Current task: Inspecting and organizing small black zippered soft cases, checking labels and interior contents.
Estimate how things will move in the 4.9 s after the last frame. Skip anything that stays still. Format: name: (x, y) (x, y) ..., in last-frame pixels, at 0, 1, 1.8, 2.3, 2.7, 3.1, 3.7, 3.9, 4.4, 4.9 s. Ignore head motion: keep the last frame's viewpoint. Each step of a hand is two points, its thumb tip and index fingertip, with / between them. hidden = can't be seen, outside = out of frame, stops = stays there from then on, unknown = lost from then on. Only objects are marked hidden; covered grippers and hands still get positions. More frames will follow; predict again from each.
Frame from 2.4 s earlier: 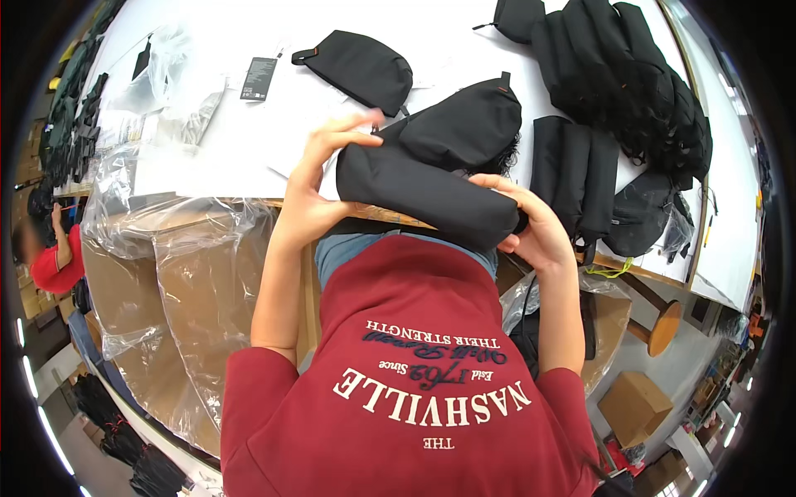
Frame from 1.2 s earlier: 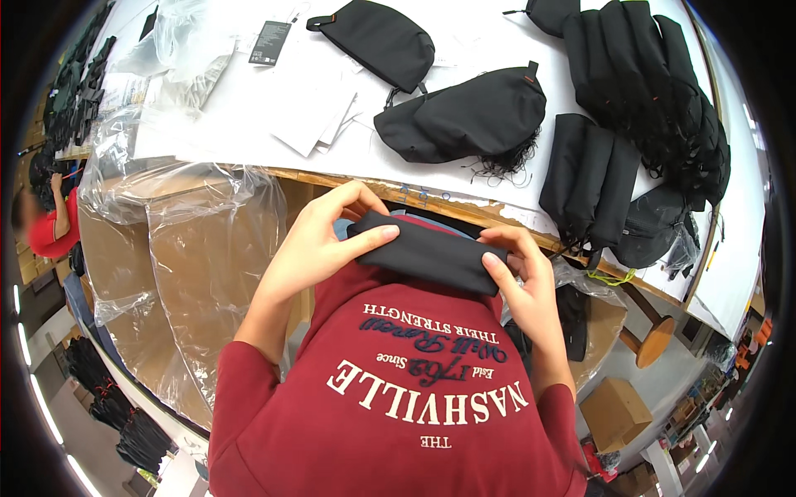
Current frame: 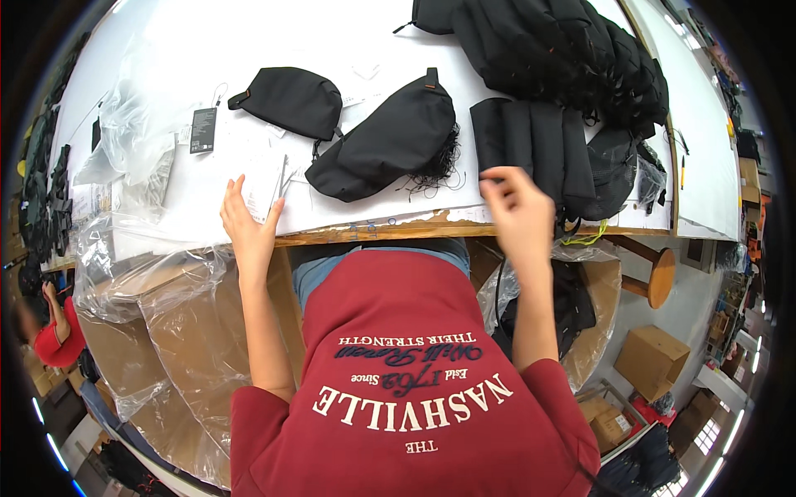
black and white hang tag: hidden (247, 181) (344, 222) (360, 234) (363, 236) (367, 238) (353, 233) (350, 234) (347, 224) (358, 231)
left hand: (284, 203)/(241, 176) (259, 197)/(216, 184) (360, 238)/(335, 213) (371, 246)/(353, 228) (372, 242)/(343, 209) (373, 248)/(354, 222) (366, 232)/(365, 213) (364, 231)/(359, 222) (361, 220)/(352, 204) (362, 230)/(357, 219)
right hand: (489, 184)/(495, 175) (522, 106)/(530, 104) (366, 226)/(371, 219) (383, 212)/(384, 198) (389, 212)/(387, 173) (390, 220)/(393, 161) (381, 227)/(385, 176) (378, 227)/(378, 190) (383, 220)/(387, 212) (381, 219)/(385, 211)

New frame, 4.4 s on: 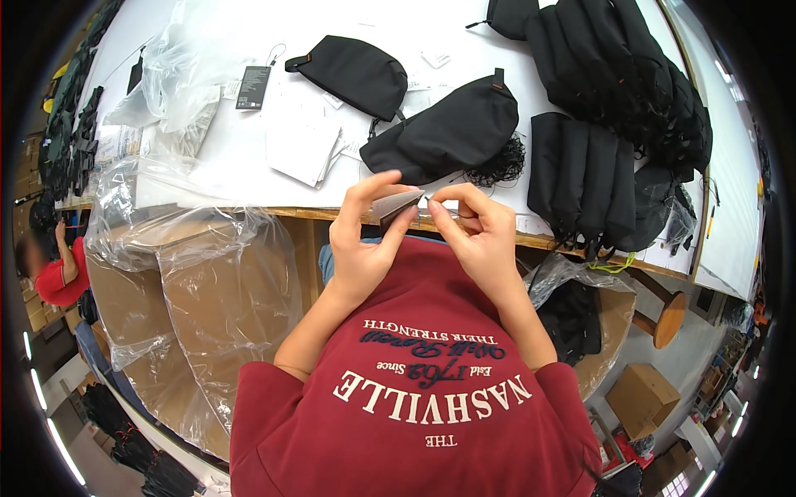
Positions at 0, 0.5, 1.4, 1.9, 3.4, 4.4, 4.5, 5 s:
black zippered soft case: (460, 125) (460, 125) (460, 125) (460, 125) (389, 84) (359, 129) (358, 130) (350, 128)
black and white hang tag: (398, 209) (407, 217) (414, 252) (415, 238) (428, 261) (424, 202) (423, 196) (420, 168)
left hand: (413, 207)/(409, 189) (411, 217)/(410, 206) (413, 228)/(418, 227) (418, 192)/(414, 189) (349, 82)/(356, 65) (386, 205)/(385, 193) (388, 204)/(392, 193) (363, 192)/(364, 190)
right hand: (433, 211)/(439, 204) (432, 209)/(438, 202) (427, 236)/(434, 225) (434, 228)/(436, 233) (438, 262)/(444, 263) (418, 206)/(419, 202) (414, 202)/(416, 199) (458, 189)/(467, 181)

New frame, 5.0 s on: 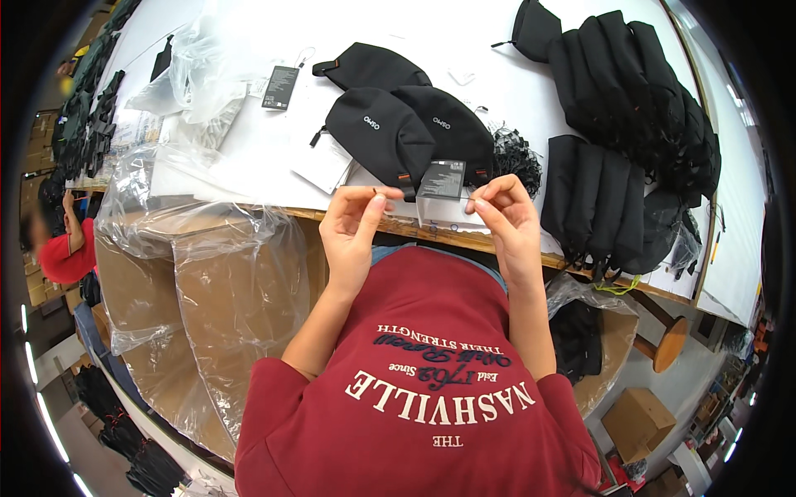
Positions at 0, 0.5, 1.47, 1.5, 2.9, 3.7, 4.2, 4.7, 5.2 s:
black zippered soft case: (381, 134) (381, 134) (381, 134) (381, 134) (375, 138) (387, 187) (400, 201) (385, 186) (382, 269)
black and white hang tag: (442, 180) (439, 184) (419, 219) (419, 220) (427, 229) (436, 257) (441, 261) (446, 244) (506, 153)
left hand: (385, 200)/(386, 197) (407, 209)/(410, 206) (395, 202)/(403, 206) (396, 202)/(402, 205) (420, 236)/(418, 234) (366, 201)/(375, 179) (366, 211)/(381, 193) (365, 197)/(356, 186) (371, 284)/(373, 274)
right hand: (476, 203)/(486, 196) (431, 205)/(432, 187) (404, 213)/(409, 205) (406, 209)/(408, 202) (406, 158)/(422, 125) (450, 192)/(429, 182) (458, 200)/(436, 195) (440, 250)/(442, 238) (568, 187)/(509, 170)

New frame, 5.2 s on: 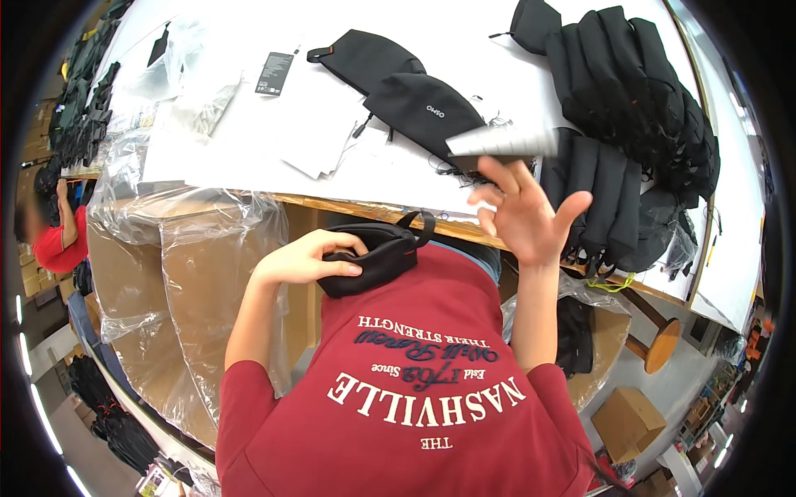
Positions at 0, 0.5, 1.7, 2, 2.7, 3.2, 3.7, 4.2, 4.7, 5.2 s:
black zippered soft case: (371, 257) (387, 260) (409, 257) (409, 255) (406, 254) (404, 234) (397, 163) (390, 159) (368, 139) (367, 140)
black and white hang tag: (500, 142) (471, 108) hidden hidden hidden hidden hidden hidden hidden hidden
small white packet: hidden hidden (375, 137) (378, 139) (378, 140) (389, 121) hidden hidden hidden hidden
left hand: (359, 273)/(362, 263) (371, 280)/(368, 269) (376, 144)/(378, 125) (375, 133)/(371, 127) (379, 148)/(367, 131) (385, 133)/(376, 124) (356, 180)/(352, 130) (388, 164)/(385, 144) (374, 138)/(364, 120) (366, 137)/(351, 116)
right hand: (563, 178)/(503, 159) (494, 103)/(473, 123) (448, 286)/(455, 270) (447, 276)/(453, 264) (447, 279)/(454, 263) (454, 268)/(458, 252) (450, 228)/(453, 209) (460, 200)/(454, 195) (452, 228)/(460, 199) (456, 227)/(463, 207)

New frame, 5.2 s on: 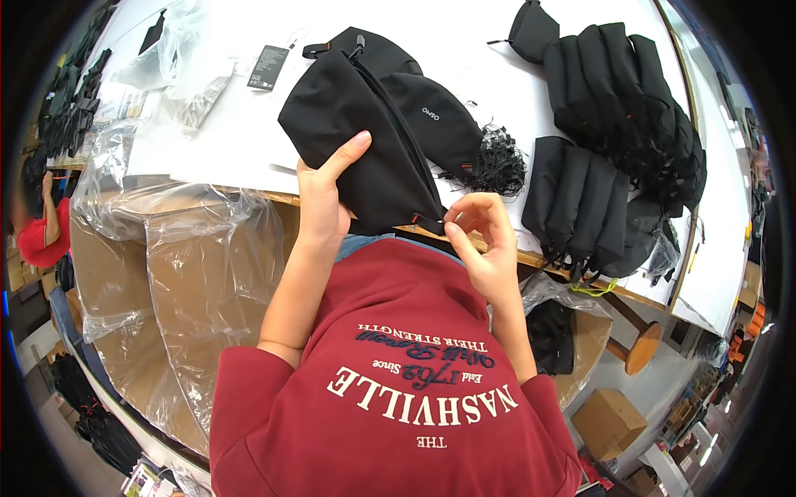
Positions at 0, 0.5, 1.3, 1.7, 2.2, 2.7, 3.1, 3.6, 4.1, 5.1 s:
black zippered soft case: (363, 139) (431, 209) (419, 188) (408, 170) (409, 167) (417, 175) (422, 223) (410, 268) (422, 292) (626, 220)
left hand: (364, 136)/(347, 113) (432, 204)/(434, 175) (424, 167)/(429, 161) (411, 147)/(419, 138) (408, 138)/(424, 140) (387, 153)/(405, 148) (375, 210)/(375, 170) (354, 284)/(361, 256) (378, 263)/(372, 259) (520, 246)/(519, 218)
right hand: (447, 229)/(455, 210) (495, 172)/(507, 153) (454, 243)/(455, 235) (432, 258)/(431, 248) (429, 262)/(426, 252) (441, 237)/(434, 196) (462, 251)/(480, 207) (462, 302)/(464, 283) (477, 292)/(486, 283) (622, 240)/(627, 233)

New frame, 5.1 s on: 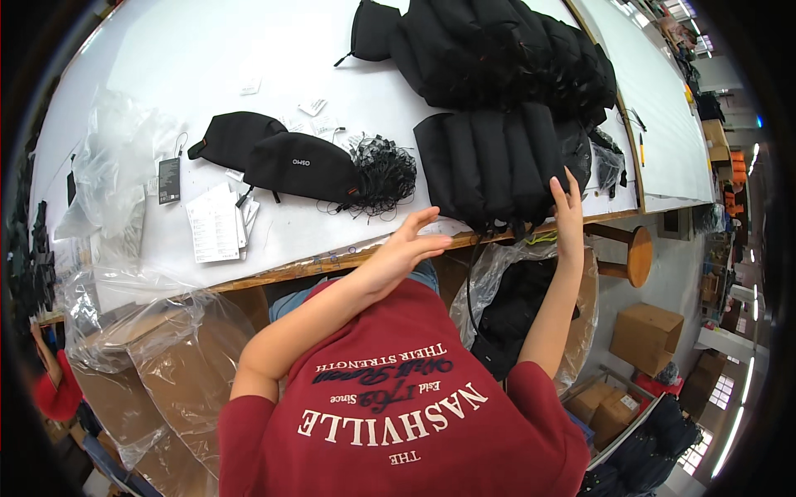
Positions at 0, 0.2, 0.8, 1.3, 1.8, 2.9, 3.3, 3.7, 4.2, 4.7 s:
black zippered soft case: (521, 164) (521, 164) (530, 164) (639, 139) (566, 35) hidden hidden hidden hidden hidden
black zippered soft case: (546, 155) (545, 155) (547, 160) (655, 150) (583, 55) hidden hidden hidden hidden hidden
row of black soft cases: (463, 166) (466, 167) (476, 168) (607, 122) (520, 13) hidden hidden hidden hidden hidden
black and white hang tag: (213, 225) (213, 225) (213, 225) (213, 225) (213, 225) (213, 225) (218, 225) (219, 224) (237, 235) (322, 237)
thin black tag string: hidden hidden hidden hidden hidden hidden (410, 141) (435, 135) (392, 174) (353, 211)
left hand: (438, 238)/(433, 210) (454, 229)/(435, 206) (473, 181)/(460, 180) (602, 159)/(578, 123) (518, 11)/outside (283, 146)/(279, 130) (221, 225)/(189, 219) (214, 223)/(191, 219) (246, 222)/(222, 202) (337, 233)/(337, 214)
right hand: (549, 177)/(555, 167) (541, 185)/(557, 164) (545, 187)/(558, 166) (643, 192)/(641, 170) (569, 37)/(562, 40) (417, 151)/(421, 142) (423, 140)/(426, 139) (469, 100)/(478, 89) (484, 113)/(485, 93) (367, 221)/(358, 183)

